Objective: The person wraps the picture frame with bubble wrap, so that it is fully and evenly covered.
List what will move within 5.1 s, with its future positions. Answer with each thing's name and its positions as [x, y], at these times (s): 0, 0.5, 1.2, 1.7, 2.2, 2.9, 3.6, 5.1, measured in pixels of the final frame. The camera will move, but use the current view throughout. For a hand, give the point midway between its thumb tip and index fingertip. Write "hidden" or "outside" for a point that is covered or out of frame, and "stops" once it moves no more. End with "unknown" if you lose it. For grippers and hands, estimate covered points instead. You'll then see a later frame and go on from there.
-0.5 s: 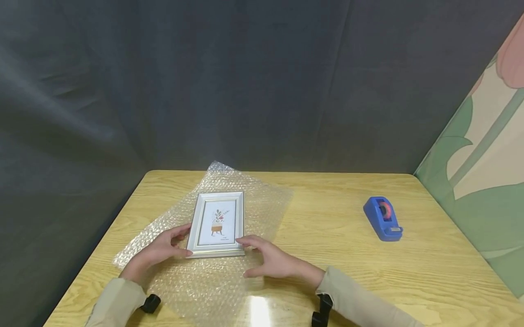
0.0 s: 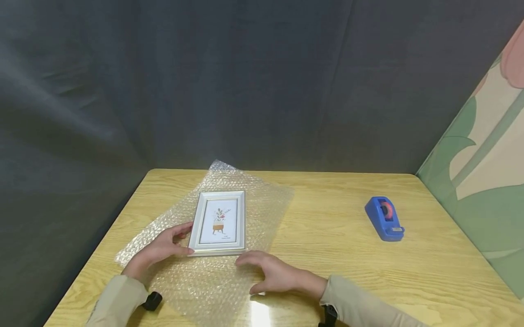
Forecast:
clear bubble wrap sheet: [214, 235] [215, 235] [213, 232] [213, 228] [214, 225] [217, 223] [218, 223] [222, 225]
left hand: [199, 236] [199, 236] [199, 237] [199, 237] [196, 231] [194, 218] [202, 226] [207, 230]
right hand: [248, 279] [238, 281] [235, 279] [232, 263] [234, 237] [240, 223] [244, 220] [257, 181]

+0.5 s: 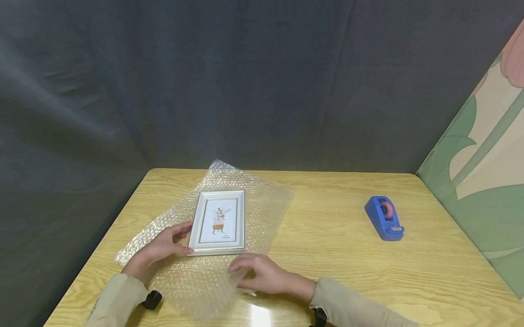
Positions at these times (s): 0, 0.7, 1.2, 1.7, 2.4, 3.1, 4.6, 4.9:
clear bubble wrap sheet: [215, 234] [213, 232] [213, 228] [215, 225] [217, 223] [218, 223] [222, 225] [222, 225]
left hand: [199, 236] [199, 237] [199, 237] [197, 231] [194, 218] [202, 226] [207, 229] [207, 229]
right hand: [238, 280] [235, 278] [232, 263] [234, 237] [240, 222] [244, 219] [257, 180] [255, 179]

